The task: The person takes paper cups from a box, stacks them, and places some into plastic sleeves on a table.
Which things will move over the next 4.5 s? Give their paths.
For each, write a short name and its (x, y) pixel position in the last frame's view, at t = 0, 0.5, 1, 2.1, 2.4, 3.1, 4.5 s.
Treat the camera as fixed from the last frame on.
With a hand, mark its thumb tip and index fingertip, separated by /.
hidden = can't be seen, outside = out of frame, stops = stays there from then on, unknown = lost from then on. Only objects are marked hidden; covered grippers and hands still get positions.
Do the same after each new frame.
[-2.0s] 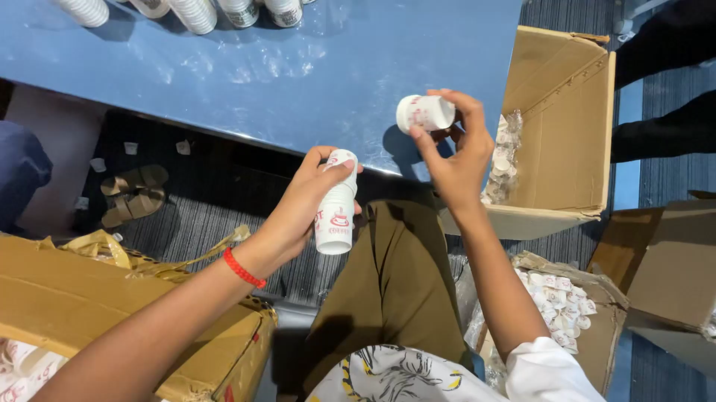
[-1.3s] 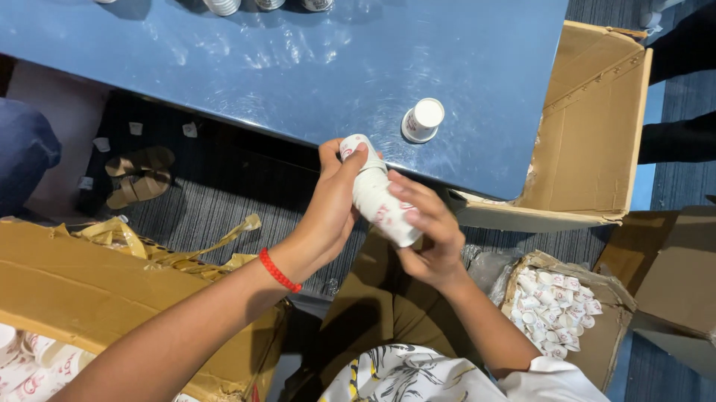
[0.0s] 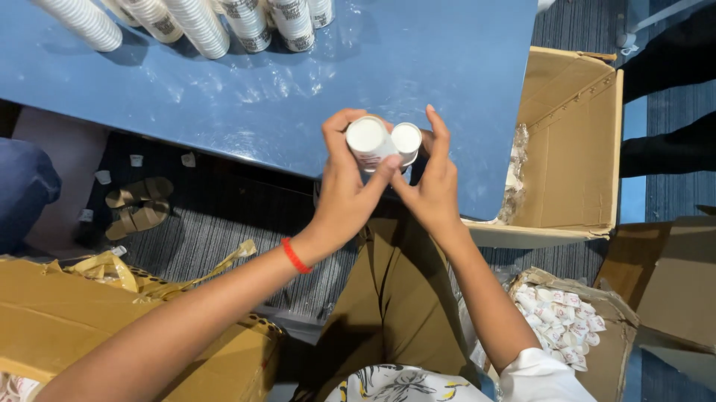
main stack of paper cups: (404, 148) (401, 157) (412, 120) stops
short stack of paper cups: (370, 142) (408, 143) (378, 146) hidden hidden hidden hidden
short stack of paper cups: hidden hidden hidden outside (152, 365) (508, 155) (442, 88)
left hand: (390, 154)/(360, 114) (415, 171)/(379, 120) outside outside outside unknown
right hand: (387, 162)/(433, 108) (383, 177)/(454, 102) (348, 214)/(409, 159) outside (161, 400)/(121, 348) (538, 172)/(517, 146) (397, 252)/(410, 235)

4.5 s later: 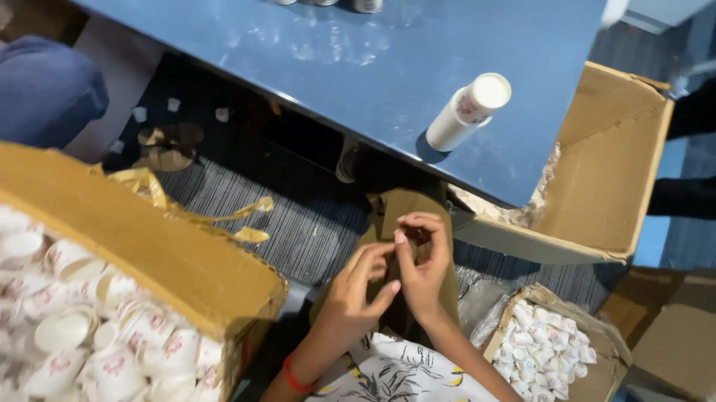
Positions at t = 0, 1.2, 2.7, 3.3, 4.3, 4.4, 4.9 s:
main stack of paper cups: (462, 117) (462, 117) hidden (448, 128) (452, 121) stops
short stack of paper cups: hidden (65, 367) (491, 78) (458, 114) hidden hidden hidden
small stack of paper cups: hidden (90, 318) (443, 180) (510, 169) (487, 143) stops
left hand: (396, 283)/(389, 241) (73, 355)/(47, 351) (504, 118)/(486, 52) (475, 140)/(454, 96) outside outside outside
right hand: (406, 233)/(421, 219) (82, 359)/(89, 334) (470, 190)/(459, 171) (495, 171)/(537, 146) (187, 305)/(169, 312) (151, 345)/(114, 352) (144, 376)/(98, 373)

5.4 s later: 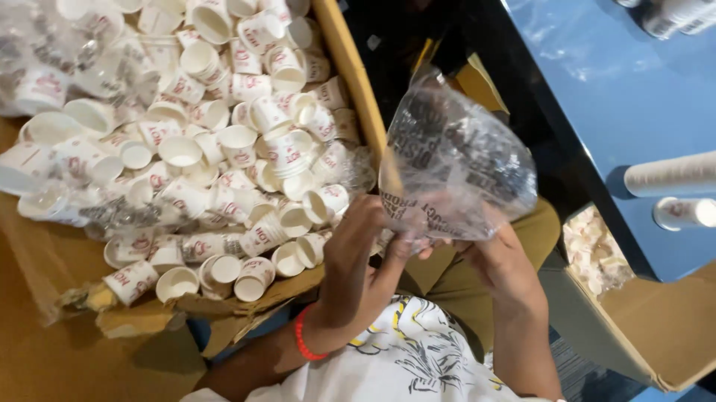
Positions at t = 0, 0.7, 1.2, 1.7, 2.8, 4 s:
main stack of paper cups: (671, 176) (671, 176) (671, 176) (671, 176) (626, 194) (679, 196)
clear plastic sleeve: (453, 168) (544, 314) (713, 287) (672, 189) (637, 191) (700, 195)
left hand: (409, 230)/(401, 224) (583, 267)/(577, 258) outside (631, 177)/(659, 166) (616, 249)/(601, 248) (681, 224)/outside
right hand: (472, 223)/(443, 205) (619, 276)/(635, 255) outside (648, 214)/(666, 200) (608, 244)/(617, 256) (651, 217)/(678, 215)

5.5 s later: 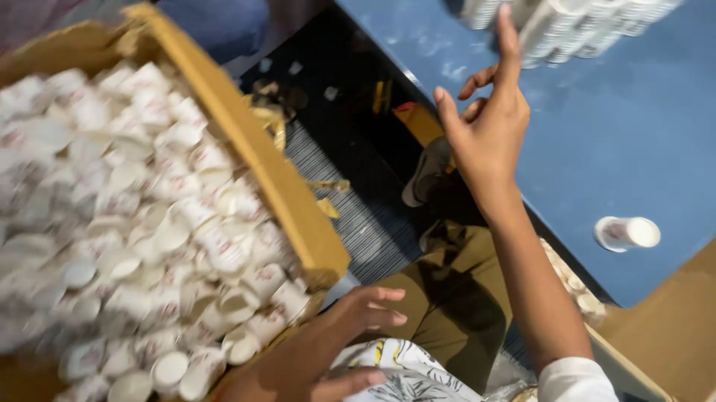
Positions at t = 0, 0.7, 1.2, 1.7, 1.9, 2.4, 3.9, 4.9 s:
bunch of paper cups: hidden (228, 166) (234, 164) (234, 158) (228, 145) (211, 137) (519, 109) (506, 114)
left hand: (375, 357)/(387, 299) (203, 199)/(163, 155) (219, 209)/(170, 148) (201, 196)/(194, 145) (202, 194)/(195, 148) (190, 200)/(153, 154) (527, 149)/(573, 114) (542, 81)/(538, 57)
right hand: (444, 92)/(510, 30) (194, 185)/(206, 126) (174, 170)/(210, 124) (183, 165)/(218, 133) (169, 167)/(206, 127) (140, 189)/(169, 123) (535, 118)/(591, 100) (553, 132)/(587, 115)

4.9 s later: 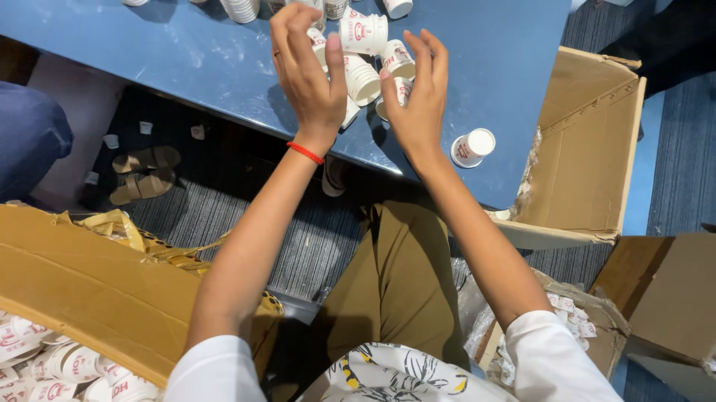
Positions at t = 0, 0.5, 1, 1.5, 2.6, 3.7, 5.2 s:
short stack of paper cups: hidden (339, 101) (339, 101) (340, 105) (440, 146) (439, 152) (436, 153)
left hand: (336, 35)/(318, 13) (341, 104)/(320, 81) (364, 123)/(320, 96) (356, 134)/(340, 93) (434, 164)/(420, 132) (436, 165)/(421, 134) (440, 182)/(415, 121)
right hand: (389, 70)/(409, 35) (384, 103)/(398, 73) (364, 120)/(357, 73) (366, 107)/(373, 74) (430, 166)/(472, 129) (425, 180)/(452, 141) (456, 150)/(492, 120)

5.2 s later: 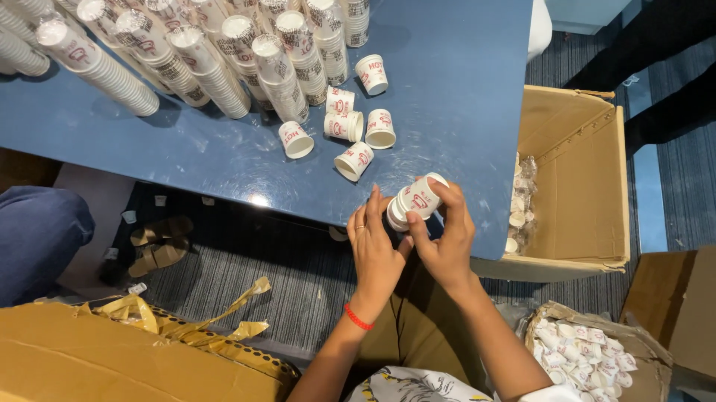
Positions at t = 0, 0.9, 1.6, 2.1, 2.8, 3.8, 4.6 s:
small stack of paper cups: (422, 197) (410, 211) (410, 211) (410, 211) (410, 211) hidden hidden
white paper cup: (354, 161) (354, 161) (354, 161) (354, 161) (354, 174) (403, 207) (403, 207)
white paper cup: (379, 128) (379, 128) (379, 128) (379, 128) (379, 128) (379, 128) (428, 179)
white paper cup: (295, 140) (295, 140) (295, 140) (295, 140) (295, 140) (295, 140) (313, 185)
left hand: (410, 237)/(374, 188) (378, 223)/(372, 194) (383, 222)/(372, 191) (382, 225)/(372, 187) (363, 189)/(352, 162) (385, 208)/(365, 170) (331, 178)/(315, 164)
right hand: (412, 211)/(437, 182) (373, 365)/(374, 355) (362, 397)/(369, 393) (346, 344)/(353, 343) (408, 231)/(430, 195) (405, 154)/(396, 122) (420, 188)/(430, 169)

